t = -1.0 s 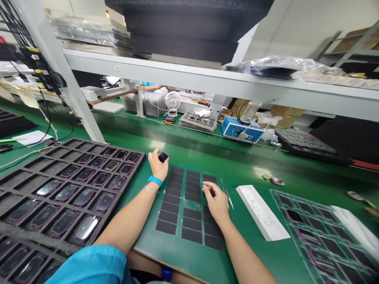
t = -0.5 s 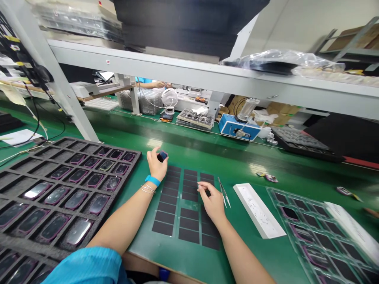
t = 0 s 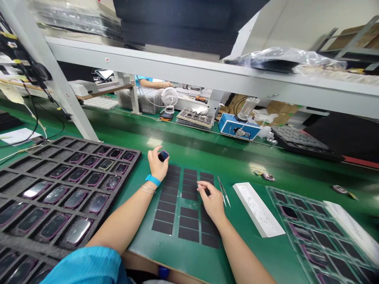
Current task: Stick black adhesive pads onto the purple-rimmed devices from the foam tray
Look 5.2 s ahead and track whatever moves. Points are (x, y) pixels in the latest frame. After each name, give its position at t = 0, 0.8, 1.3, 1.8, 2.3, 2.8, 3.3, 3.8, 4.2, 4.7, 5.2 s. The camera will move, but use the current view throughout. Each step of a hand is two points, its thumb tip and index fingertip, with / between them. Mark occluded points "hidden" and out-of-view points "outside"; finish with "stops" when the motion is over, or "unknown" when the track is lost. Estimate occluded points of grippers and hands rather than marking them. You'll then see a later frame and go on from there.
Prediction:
purple-rimmed watch device: (163, 156) (162, 156) (25, 206) hidden hidden hidden hidden hidden hidden hidden hidden
purple-rimmed watch device with yellow-taped battery: (267, 177) (267, 177) (267, 177) (267, 177) (267, 177) (254, 170) (197, 182) (192, 184) stops
left hand: (166, 158)/(161, 147) (168, 158)/(162, 148) (48, 201)/(31, 194) unknown
right hand: (200, 186)/(197, 183) (200, 186)/(197, 183) (198, 187)/(198, 184) (199, 186)/(198, 183) (218, 172)/(214, 170) (251, 172)/(255, 171) (194, 190)/(191, 177) (194, 193)/(193, 188) (193, 190)/(193, 190) (193, 190)/(193, 191) (251, 190)/(247, 189)

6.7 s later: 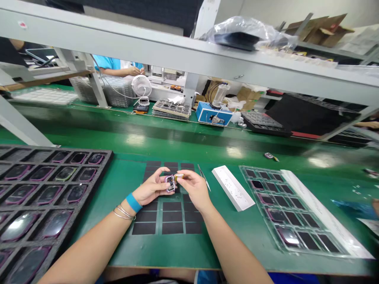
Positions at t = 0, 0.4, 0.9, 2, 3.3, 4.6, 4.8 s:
left hand: (171, 185)/(169, 172) (174, 187)/(175, 181) (176, 187)/(175, 183) (172, 177)/(172, 174) (170, 176)/(171, 173) (170, 176)/(171, 173) (173, 178)/(173, 174)
right hand: (178, 179)/(177, 173) (177, 180)/(173, 175) (176, 182)/(172, 179) (180, 188)/(177, 187) (181, 183)/(178, 187) (180, 183)/(181, 186) (179, 180)/(182, 182)

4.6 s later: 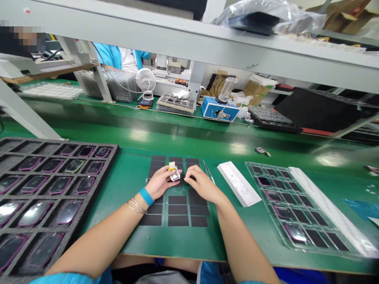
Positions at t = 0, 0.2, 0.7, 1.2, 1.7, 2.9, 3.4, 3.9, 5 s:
black adhesive pad: (184, 178) (182, 176) (178, 178) (176, 182) hidden hidden hidden hidden hidden
left hand: (176, 171)/(177, 168) (178, 172)/(178, 169) (181, 176)/(181, 173) (182, 176)/(180, 174) (179, 176)/(179, 173) (182, 180)/(181, 176) (182, 181)/(180, 176) (176, 173)/(178, 167) (182, 179)/(183, 175)
right hand: (186, 178)/(186, 181) (185, 175)/(188, 177) (177, 181)/(183, 177) (176, 182)/(183, 179) (178, 181)/(178, 181) (181, 173)/(178, 173) (181, 173)/(179, 173) (178, 176)/(174, 175) (175, 182)/(173, 169)

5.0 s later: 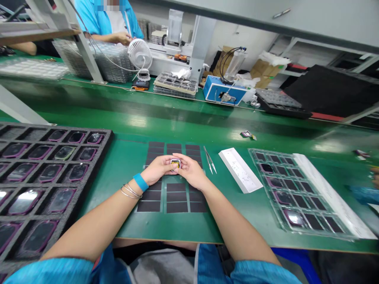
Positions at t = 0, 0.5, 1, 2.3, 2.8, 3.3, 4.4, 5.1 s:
purple-rimmed watch device with yellow-taped battery: (245, 134) (245, 134) (245, 134) (245, 134) (245, 134) (235, 130) (172, 163) (169, 163)
right hand: (173, 169)/(171, 155) (173, 169)/(171, 155) (176, 166)/(175, 152) (184, 156)/(183, 154) (185, 154)/(183, 152) (231, 131)/(235, 128) (182, 160)/(182, 160) (176, 168)/(174, 169)

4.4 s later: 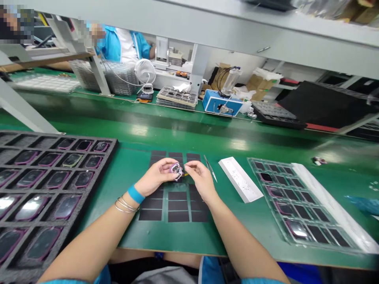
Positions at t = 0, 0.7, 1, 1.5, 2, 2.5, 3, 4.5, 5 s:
purple-rimmed watch device with yellow-taped battery: (177, 170) (174, 171) (175, 171) (177, 172) (178, 173) (176, 172) (178, 183) (176, 177) (172, 171)
left hand: (179, 176)/(178, 164) (176, 179)/(177, 166) (176, 176)/(177, 165) (176, 174)/(177, 165) (177, 176)/(177, 165) (178, 176)/(177, 165) (180, 183)/(183, 176) (180, 173)/(179, 170) (175, 168)/(175, 164)
right hand: (184, 168)/(184, 169) (179, 177)/(177, 178) (179, 177)/(178, 178) (238, 167)/(235, 167) (182, 175)/(182, 175) (183, 174)/(179, 176) (182, 178)/(178, 180) (184, 170)/(182, 164) (182, 178)/(179, 178)

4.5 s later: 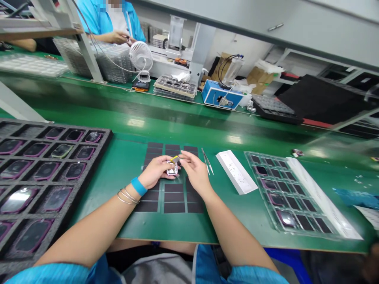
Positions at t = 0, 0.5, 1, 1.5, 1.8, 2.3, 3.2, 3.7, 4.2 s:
left hand: (177, 165)/(176, 162) (172, 159)/(172, 156) (171, 160)/(172, 156) (177, 164)/(176, 159) (178, 166)/(178, 161) stops
right hand: (181, 162)/(178, 156) (179, 170)/(176, 170) (179, 169)/(177, 171) (177, 170)/(181, 170) (174, 172)/(179, 170) (174, 172)/(178, 170) (173, 172)/(177, 170) (176, 165)/(178, 162) (177, 165)/(174, 165)

